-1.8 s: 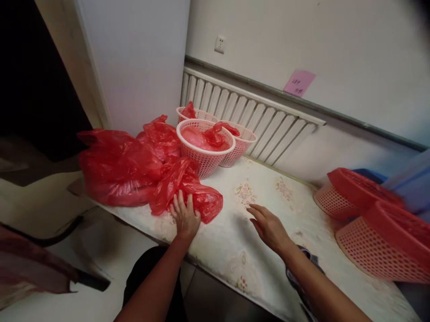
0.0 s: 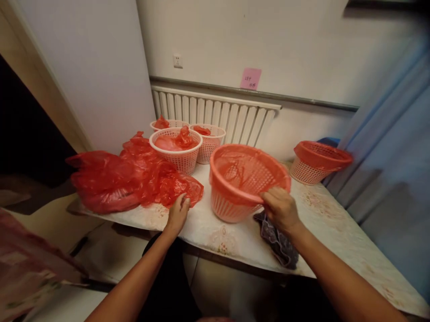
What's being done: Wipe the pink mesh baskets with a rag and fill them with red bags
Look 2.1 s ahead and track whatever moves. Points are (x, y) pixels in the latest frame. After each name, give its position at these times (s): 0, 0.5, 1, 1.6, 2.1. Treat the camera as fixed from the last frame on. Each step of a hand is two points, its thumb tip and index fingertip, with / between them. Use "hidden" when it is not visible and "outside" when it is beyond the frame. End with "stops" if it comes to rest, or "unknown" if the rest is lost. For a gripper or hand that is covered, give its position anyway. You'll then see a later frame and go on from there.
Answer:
pink mesh basket: (243, 183) (230, 196) (228, 197) (226, 197) (221, 206)
thin red plastic liner bag: (249, 172) (233, 186) (230, 186) stops
left hand: (189, 199)/(188, 194) (202, 204)/(198, 205) (196, 186)/(190, 188) (214, 178)/(214, 174) (213, 180)/(214, 176)
right hand: (264, 198)/(262, 203) (240, 220)/(236, 210) (234, 222)/(237, 214) (230, 204)/(234, 213) (268, 185)/(262, 183)

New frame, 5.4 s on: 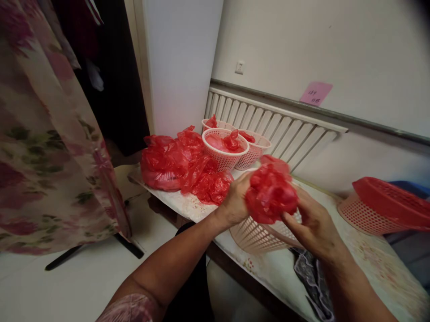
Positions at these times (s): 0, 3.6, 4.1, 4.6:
pink mesh basket: (259, 224) (274, 220) (270, 216) (271, 222)
thin red plastic liner bag: (270, 191) (208, 171) stops
filled red plastic bag: (190, 148) hidden hidden (289, 199)
right hand: (281, 209)/(276, 197) (299, 247)/(296, 236) (302, 245)/(298, 234) (311, 236)/(313, 245)

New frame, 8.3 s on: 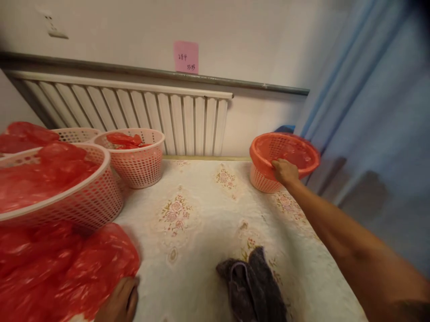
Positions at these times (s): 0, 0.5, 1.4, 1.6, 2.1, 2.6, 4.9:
pink mesh basket: (279, 163) (199, 244) hidden hidden hidden hidden hidden
thin red plastic liner bag: (284, 153) (214, 204) outside outside outside (153, 304) hidden
left hand: (136, 289)/(141, 282) (135, 291)/(133, 302) unknown
right hand: (275, 167)/(272, 169) (239, 264)/(239, 278) unknown

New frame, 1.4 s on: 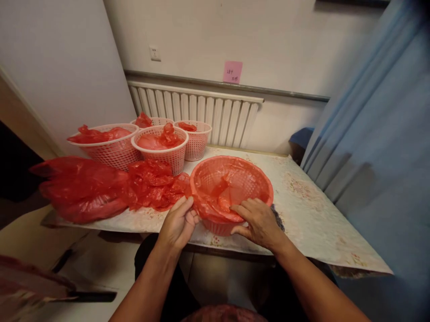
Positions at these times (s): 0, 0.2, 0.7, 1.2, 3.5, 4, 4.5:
thin red plastic liner bag: (230, 188) (231, 185) (231, 183) (228, 182) hidden (244, 157) (205, 178)
left hand: (196, 198)/(197, 196) (208, 178)/(206, 180) (216, 173)/(211, 179) (210, 174)/(207, 175) unknown
right hand: (230, 227)/(232, 210) (233, 220)/(234, 212) (234, 205)/(234, 215) (264, 190)/(257, 187) unknown

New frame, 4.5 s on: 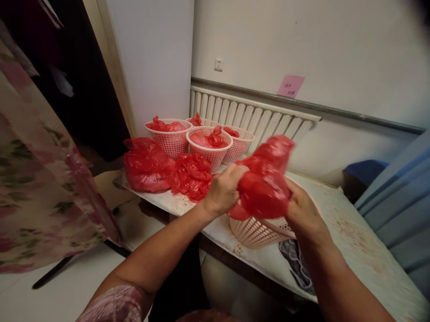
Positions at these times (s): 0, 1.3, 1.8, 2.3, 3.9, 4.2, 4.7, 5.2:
pink mesh basket: (259, 224) (259, 224) (259, 224) (259, 224) (259, 224) (259, 224) (259, 224) (279, 213)
thin red plastic liner bag: (263, 182) (188, 170) (189, 160) (188, 163) hidden hidden hidden hidden
filled red plastic bag: (148, 167) (148, 167) (148, 167) (148, 167) (241, 135) (281, 156) (286, 197) (285, 199)
left hand: (241, 181)/(249, 172) (192, 170)/(189, 168) (189, 153)/(189, 152) (183, 162)/(184, 156) (215, 108)/(216, 93) (258, 124)/(261, 115) (276, 180)/(280, 172) unknown
right hand: (270, 186)/(269, 174) (202, 240)/(197, 237) unknown

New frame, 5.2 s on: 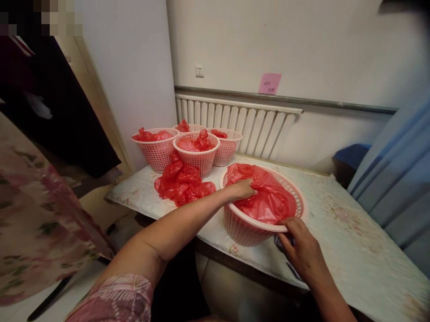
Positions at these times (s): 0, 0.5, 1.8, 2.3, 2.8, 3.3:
pink mesh basket: (259, 207) (258, 207) (128, 174) (129, 177) (127, 176) (125, 174)
filled red plastic bag: (265, 193) (264, 195) (130, 145) (124, 163) (122, 163) (119, 160)
right hand: (280, 231)/(277, 227) (279, 228)/(280, 233) (162, 166)/(159, 167) (148, 172)/(143, 173) (151, 178)/(146, 165) (214, 230)/(209, 228)

